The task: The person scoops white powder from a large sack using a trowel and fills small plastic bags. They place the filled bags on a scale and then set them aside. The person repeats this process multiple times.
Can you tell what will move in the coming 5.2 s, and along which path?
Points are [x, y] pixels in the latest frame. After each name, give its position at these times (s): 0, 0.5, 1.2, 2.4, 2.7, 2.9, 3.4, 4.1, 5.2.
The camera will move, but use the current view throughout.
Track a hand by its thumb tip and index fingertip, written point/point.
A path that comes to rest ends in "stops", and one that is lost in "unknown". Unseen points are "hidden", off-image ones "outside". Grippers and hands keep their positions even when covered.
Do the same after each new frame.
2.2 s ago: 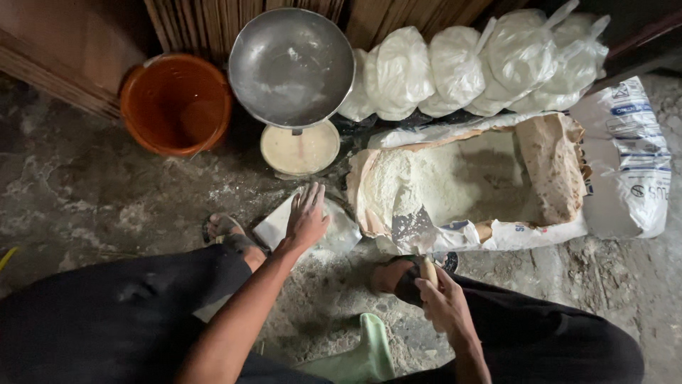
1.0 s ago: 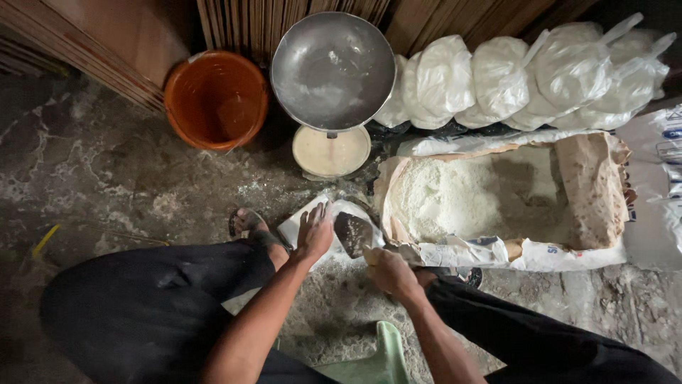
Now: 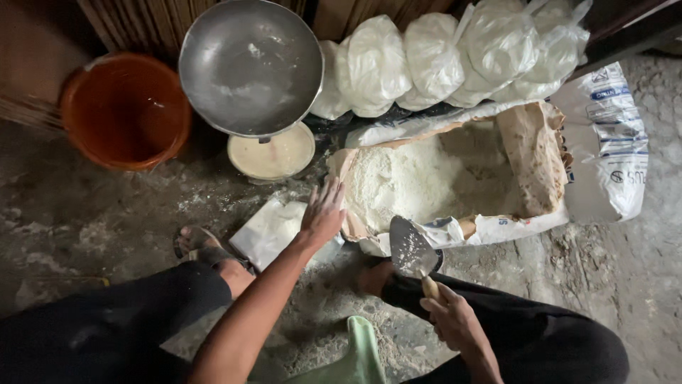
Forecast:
metal trowel with wooden handle: [416, 256] [375, 213] [391, 227] [326, 231] [330, 241] [382, 242] [419, 248] [402, 231] [350, 262]
small clear plastic bag of white powder: [293, 226] [293, 226] [293, 226] [300, 238] [296, 236] [312, 234] [306, 231] [306, 231] [302, 239]
left hand: [345, 210]/[343, 182] [348, 212]/[347, 182] [304, 213]/[312, 187] [282, 220]/[281, 194] [282, 220]/[281, 195] [296, 222]/[294, 192] [373, 253]/[384, 233] [370, 266]/[383, 245] [285, 224]/[284, 198]
right hand: [420, 302]/[421, 299] [375, 244]/[379, 233] [397, 268]/[393, 258] [349, 269]/[354, 263] [359, 286]/[356, 264] [397, 294]/[396, 275] [424, 289]/[428, 292] [402, 257]/[407, 249] [372, 300]/[368, 282]

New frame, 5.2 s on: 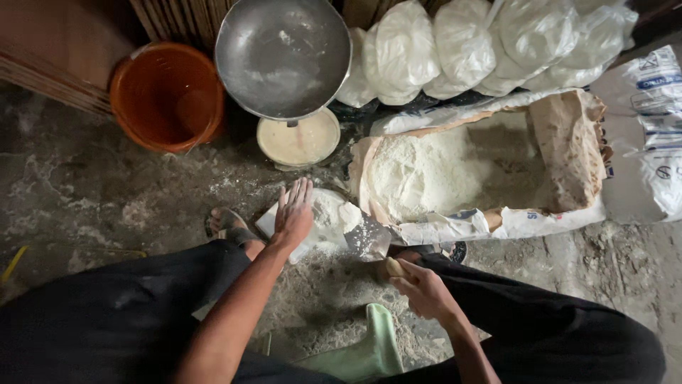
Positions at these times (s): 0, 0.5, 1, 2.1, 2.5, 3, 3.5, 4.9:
metal trowel with wooden handle: [372, 243] [347, 218] [339, 228] [422, 225] [405, 208] [416, 213] [378, 236] [401, 193]
left hand: [309, 206]/[309, 181] [303, 206]/[303, 183] [299, 209]/[302, 190] [366, 218]/[379, 210] [367, 233]/[383, 216] [358, 227]/[372, 207] [307, 204]/[298, 179] [302, 213]/[298, 202]
right hand: [393, 281]/[389, 263] [356, 257]/[362, 243] [350, 262]/[350, 246] [427, 260]/[427, 258] [411, 232]/[411, 234] [426, 248]/[423, 235] [401, 272]/[394, 254] [348, 226]/[353, 236]

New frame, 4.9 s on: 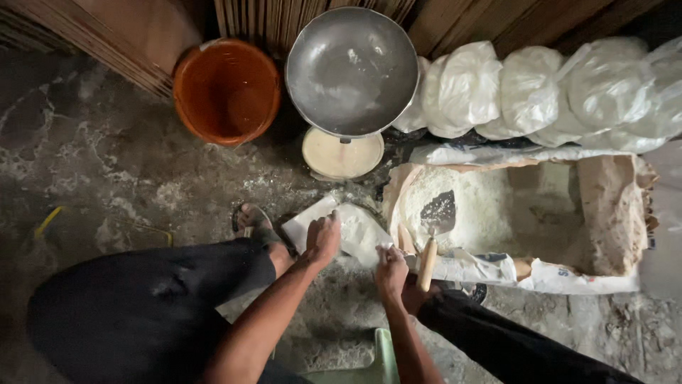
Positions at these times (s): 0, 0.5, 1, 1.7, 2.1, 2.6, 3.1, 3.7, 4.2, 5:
small clear plastic bag of white powder: [359, 231] [362, 238] [362, 248] [343, 172] [347, 81] [353, 72] [356, 78] [347, 73] stops
left hand: [336, 229]/[334, 217] [343, 224]/[340, 224] [337, 229]/[335, 234] [346, 133]/[338, 105] [347, 101]/[328, 32] [349, 80]/[331, 42] [347, 86]/[326, 47] [304, 175]/[292, 132] [292, 218]/[287, 183] [294, 214]/[295, 186]
right hand: [380, 250]/[382, 260] [385, 250]/[381, 250] [385, 259]/[382, 256] [351, 126]/[341, 125] [355, 26]/[333, 24] [351, 28]/[336, 23] [378, 55]/[375, 45] [418, 172]/[428, 146] [429, 233]/[438, 201] [410, 229]/[415, 200]

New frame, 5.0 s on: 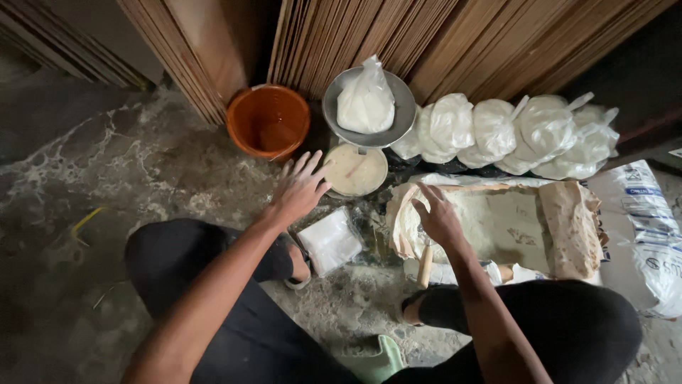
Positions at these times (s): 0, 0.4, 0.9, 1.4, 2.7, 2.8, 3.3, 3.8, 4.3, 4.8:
small clear plastic bag of white powder: [365, 103] [365, 103] [364, 96] [386, 121] [373, 238] [372, 239] [369, 239] [375, 229] stops
left hand: [330, 185]/[331, 166] [349, 131]/[340, 102] [369, 110]/[354, 78] [376, 131]/[373, 103] [384, 216]/[375, 220] [392, 226]/[382, 223] [361, 233]/[367, 224] [380, 204]/[377, 211] [363, 228]/[357, 221] [350, 217]/[350, 221]
right hand: [413, 203]/[416, 183] [385, 127]/[398, 117] [370, 57]/[369, 71] [400, 80]/[405, 103] [388, 235]/[389, 241] [388, 234]/[388, 243] [388, 250]/[389, 256] [395, 232]/[398, 238] [381, 250]/[390, 250] [398, 240]/[395, 245]

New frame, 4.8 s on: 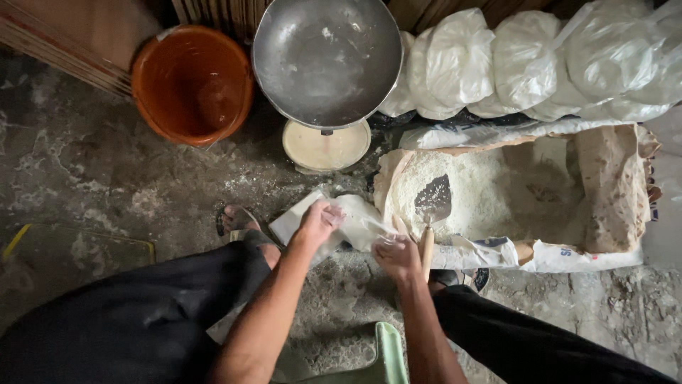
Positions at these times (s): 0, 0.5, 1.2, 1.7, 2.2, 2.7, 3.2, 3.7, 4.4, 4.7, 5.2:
metal trowel with wooden handle: [432, 208] [432, 208] [432, 208] [440, 211] [418, 229] [413, 225] [435, 241] [400, 258] [391, 242] [430, 254] [421, 223]
small clear plastic bag of white powder: [358, 222] [357, 224] [360, 223] [369, 233] [369, 233] [369, 233] [369, 233] [357, 234] [355, 232] [370, 232] [370, 232]
left hand: [328, 205]/[329, 211] [338, 207]/[336, 215] [337, 224]/[342, 215] [362, 231]/[371, 208] [363, 212]/[369, 182] [342, 212]/[347, 184] [350, 227]/[344, 192] [341, 241]/[338, 203] [337, 243]/[338, 208] [348, 235]/[352, 202] [368, 224]/[378, 190]
right hand: [392, 235]/[388, 238] [386, 233]/[382, 239] [379, 239]/[382, 224] [428, 258]/[438, 253] [424, 264]/[428, 260] [415, 259]/[422, 253] [441, 295]/[447, 284] [435, 317]/[437, 293] [409, 289]/[413, 286] [467, 332]/[450, 316] [433, 263]/[437, 254]

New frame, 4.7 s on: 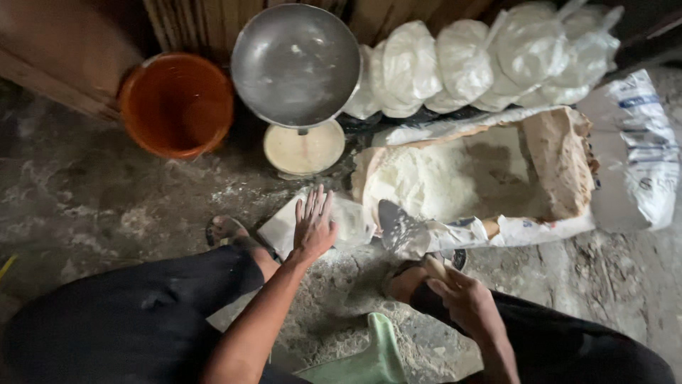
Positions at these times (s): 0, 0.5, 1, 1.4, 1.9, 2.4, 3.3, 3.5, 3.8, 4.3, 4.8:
metal trowel with wooden handle: [407, 237] [401, 213] [409, 207] [391, 236] [389, 232] [416, 217] [396, 229] [378, 233] [390, 225] [404, 196] [401, 199]
left hand: [330, 224]/[331, 193] [347, 212]/[353, 180] [327, 209]/[331, 178] [325, 223]/[323, 195] [325, 225]/[324, 196] [334, 222]/[332, 194] [319, 220]/[318, 192] [318, 223]/[318, 195] [320, 223]/[318, 195] [323, 218]/[304, 192] [321, 209]/[315, 208]
right hand: [445, 296]/[428, 284] [412, 247]/[416, 239] [422, 252]/[426, 238] [422, 285]/[424, 261] [415, 285]/[417, 266] [422, 245]/[429, 237] [433, 276]/[431, 254] [416, 279]/[422, 260] [429, 279]/[429, 248] [398, 231]/[408, 231] [369, 217]/[369, 225]

